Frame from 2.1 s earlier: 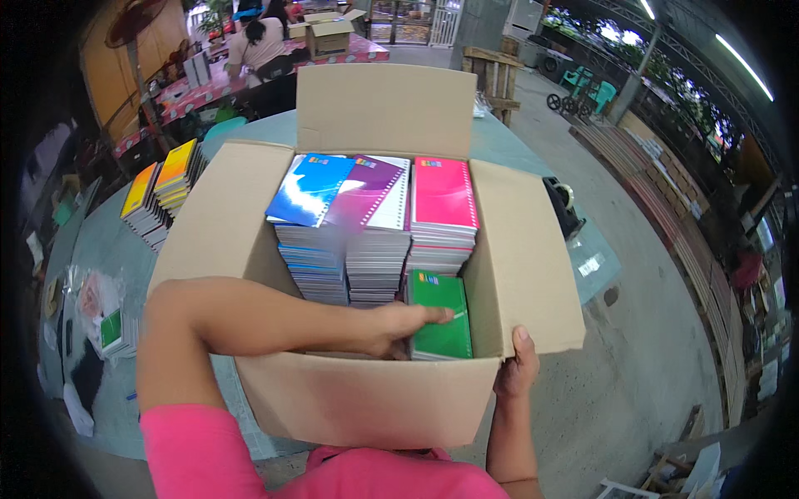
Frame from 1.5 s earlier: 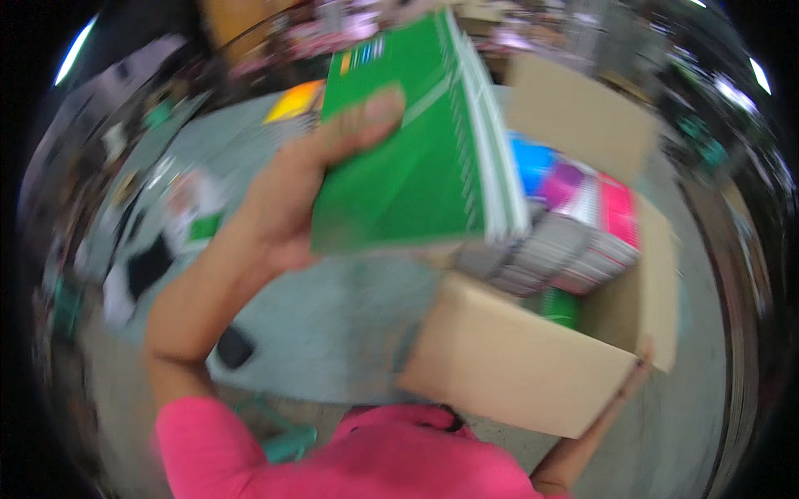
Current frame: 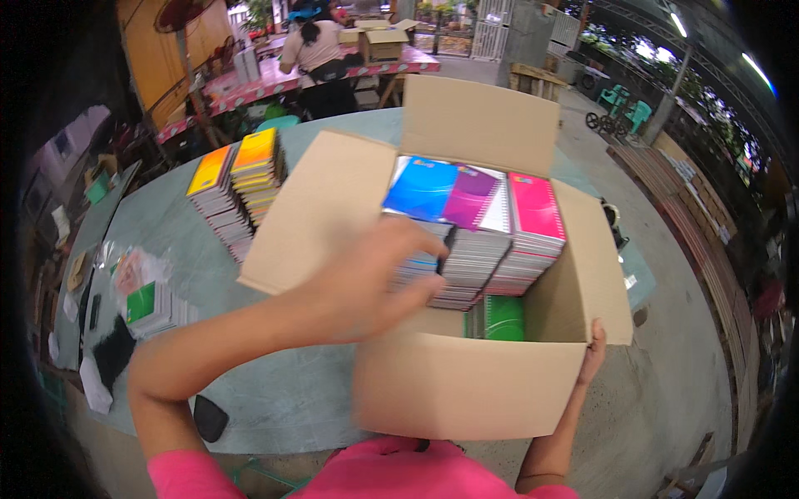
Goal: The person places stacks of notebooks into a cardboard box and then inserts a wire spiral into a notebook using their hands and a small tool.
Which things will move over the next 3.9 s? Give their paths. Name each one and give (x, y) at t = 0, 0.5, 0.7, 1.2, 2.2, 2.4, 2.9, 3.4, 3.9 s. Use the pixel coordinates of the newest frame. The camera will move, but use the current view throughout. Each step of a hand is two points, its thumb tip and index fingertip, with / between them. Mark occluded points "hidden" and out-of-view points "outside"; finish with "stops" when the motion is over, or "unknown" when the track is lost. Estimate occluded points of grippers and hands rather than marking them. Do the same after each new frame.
stack of green notebooks: (502, 319) (491, 326) (493, 328) (500, 330) (502, 339) (498, 337) (508, 331) (504, 337) (518, 296)
left hand: (435, 285)/(436, 256) (505, 338)/(477, 342) (506, 336)/(491, 344) (514, 347)/(501, 347) (506, 348)/(467, 339) (509, 338)/(470, 334) (521, 348)/(485, 345) (516, 332)/(498, 347) (525, 279)/(517, 317)
right hand: (598, 323)/(578, 310) (577, 326)/(564, 322) (577, 333)/(556, 327) (587, 344)/(570, 331) (611, 340)/(592, 334) (607, 336)/(589, 341) (619, 342)/(605, 335) (610, 338)/(590, 337) (584, 341)/(566, 330)

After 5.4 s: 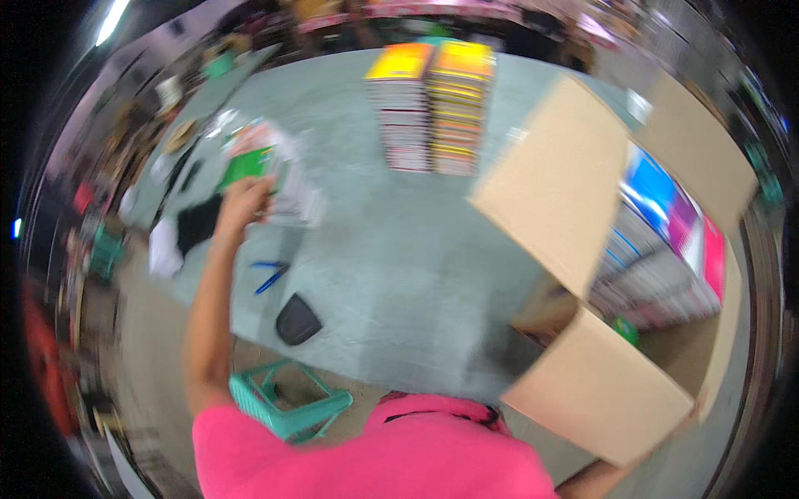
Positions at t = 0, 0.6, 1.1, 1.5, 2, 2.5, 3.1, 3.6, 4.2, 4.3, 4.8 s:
stack of green notebooks: (624, 331) (624, 331) (594, 343) (600, 344) (596, 344) (605, 345) (605, 347) (606, 349) (703, 315) (719, 304) (273, 199)
left hand: (270, 178)/(267, 196) (600, 348)/(583, 324) (599, 336)/(573, 336) (601, 338)/(589, 343) (599, 332)/(585, 340) (611, 327)/(595, 336) (609, 334)/(599, 345) (613, 348)/(599, 346) (706, 301)/(686, 301) (724, 279)/(704, 269) (276, 215)/(280, 159)
right hand: (684, 398)/(699, 388) (678, 388)/(671, 374) (680, 383)/(666, 364) (674, 383)/(661, 364) (678, 383)/(664, 363) (669, 383)/(656, 363) (672, 388)/(653, 366) (669, 391)/(653, 366) (649, 409)/(642, 397) (656, 408)/(648, 399) (631, 408)/(621, 413)

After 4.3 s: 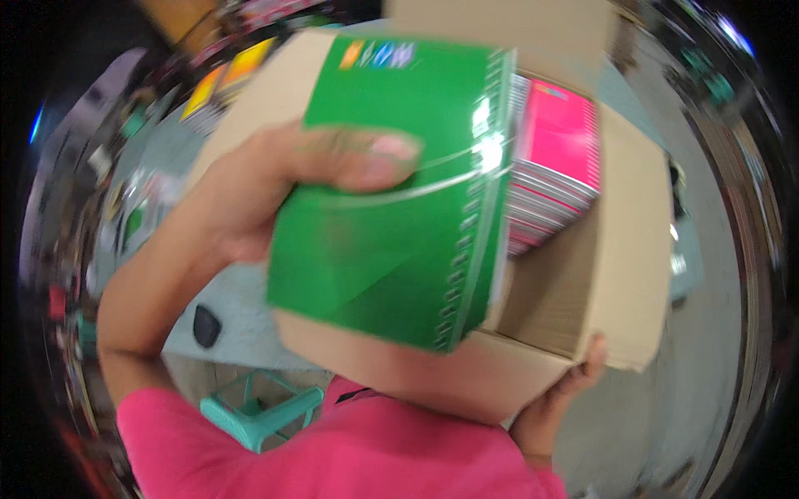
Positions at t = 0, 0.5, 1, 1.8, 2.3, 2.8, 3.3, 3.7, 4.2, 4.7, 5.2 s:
stack of green notebooks: (393, 193) (115, 237) (194, 273) (200, 276) (200, 270) (184, 267) stops
teal plastic stool: (260, 412) (260, 412) (260, 412) (260, 412) (260, 412) (260, 412) (260, 412) (240, 421) (273, 389) (249, 390) (204, 377)
left hand: (395, 141)/(432, 145) (118, 247)/(122, 208) (187, 289)/(191, 261) (191, 286)/(212, 259) (189, 280)/(208, 254) (152, 293)/(150, 290) (275, 417)/(265, 403) (276, 414)/(271, 408) (306, 358)/(306, 353) (229, 381)/(230, 379) (179, 297)/(176, 291)
right hand: (592, 352)/(582, 340) (565, 352)/(556, 359) (400, 369)/(407, 390) (345, 353)/(353, 372) (314, 342)/(323, 358) (220, 292)/(220, 260) (219, 275)/(221, 249) (216, 284)/(213, 255) (217, 273)/(213, 253) (212, 279)/(209, 262) (222, 279)/(218, 262)

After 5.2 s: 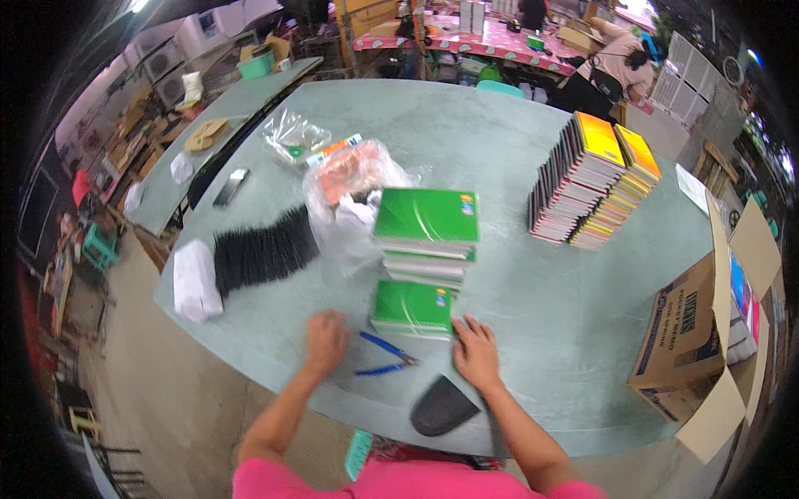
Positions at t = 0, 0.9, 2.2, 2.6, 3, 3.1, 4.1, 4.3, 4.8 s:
stack of green notebooks: (412, 308) (412, 308) (440, 306) stops
blue-handled cutting pliers: (388, 357) (389, 352) (327, 330) stops
black rubber pad: (443, 407) (443, 407) (395, 388) (378, 288) (372, 293) stops
single green notebook: hidden hidden hidden (438, 306) (428, 380) (429, 379) (422, 370) (420, 368) (417, 359)
black wire spiral: hidden hidden hidden hidden hidden hidden hidden (226, 230) (312, 379)
left hand: (340, 331)/(339, 322) (379, 373)/(377, 360) (392, 371)/(391, 352) (363, 284)/(350, 268) (317, 225)/(313, 221) (312, 227)/(305, 221) (240, 252)/(233, 255) (231, 245)/(224, 245) (340, 345)/(349, 321)
right hand: (459, 343)/(458, 320) (482, 345)/(482, 333) (437, 325)/(442, 300) (451, 334)/(446, 316) (433, 383)/(436, 378) (433, 382)/(437, 379) (429, 375)/(429, 367) (425, 372)/(426, 360) (400, 356)/(400, 348)

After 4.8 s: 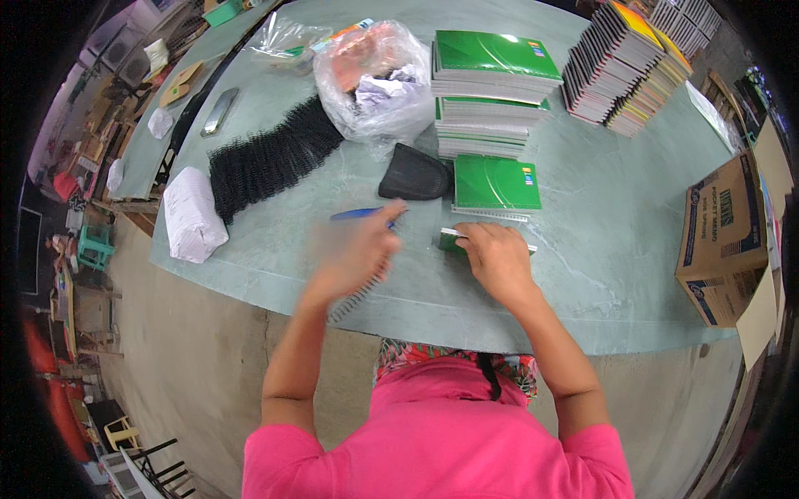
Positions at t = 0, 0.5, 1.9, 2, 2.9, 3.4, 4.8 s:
black rubber pad: (415, 175) (415, 175) (415, 175) (415, 175) (415, 175) (417, 188) (442, 282)
black wire spiral: (358, 293) (416, 250) (409, 242) (401, 241) (419, 237) (407, 228) (414, 226)
left hand: (390, 240)/(395, 209) (430, 249)/(429, 242) (427, 253)/(421, 243) (420, 248)/(415, 240) (432, 247)/(425, 228) (413, 173)/(415, 153) (449, 267)/(453, 246)
right hand: (464, 243)/(462, 233) (454, 246)/(449, 236) (448, 247)/(449, 229) (441, 245)/(450, 230) (446, 242)/(448, 232) (471, 247)/(473, 231) (493, 244)/(492, 234)

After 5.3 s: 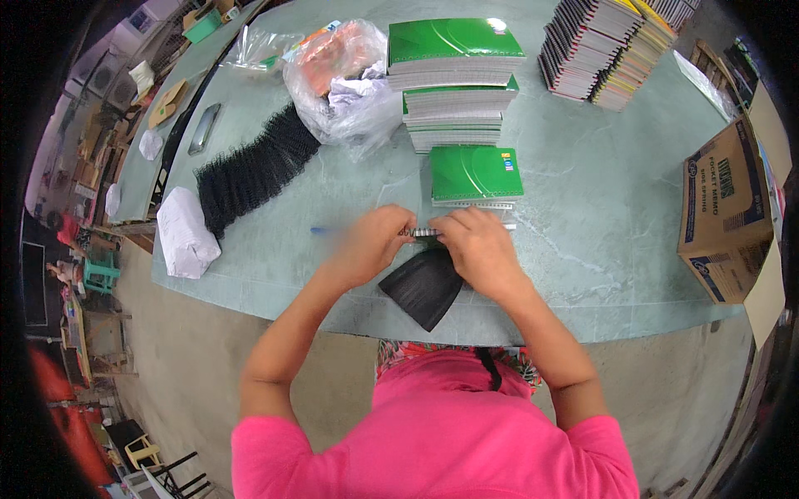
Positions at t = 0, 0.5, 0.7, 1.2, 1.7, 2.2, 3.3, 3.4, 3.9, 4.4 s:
black rubber pad: (423, 286) (423, 286) (423, 286) (423, 286) (432, 289) (398, 221) (462, 251) (467, 260) (448, 299) (448, 299)
single green notebook: (463, 233) (466, 224) (465, 225) (464, 224) (465, 227) (474, 228) (466, 231) (472, 233) (463, 227) (448, 227)
black wire spiral: (407, 232) (406, 221) (406, 223) (397, 223) (385, 215) hidden (393, 208) (401, 201) (445, 214) (448, 222)
left hand: (408, 241)/(408, 221) (406, 231)/(405, 213) (408, 232)/(403, 221) (420, 229)/(407, 210) (432, 284)/(432, 249) (405, 240)/(395, 201) (446, 230)/(452, 210) (455, 238)/(463, 218) (459, 237)/(468, 217) (479, 236)/(484, 221)
right hand: (453, 236)/(443, 223) (441, 229)/(445, 217) (441, 228)/(446, 218) (439, 227)/(443, 213) (441, 226)/(443, 209) (488, 233)/(491, 222) (470, 245)/(462, 227) (472, 245)/(463, 226) (475, 237)/(468, 221) (469, 242)/(463, 235)

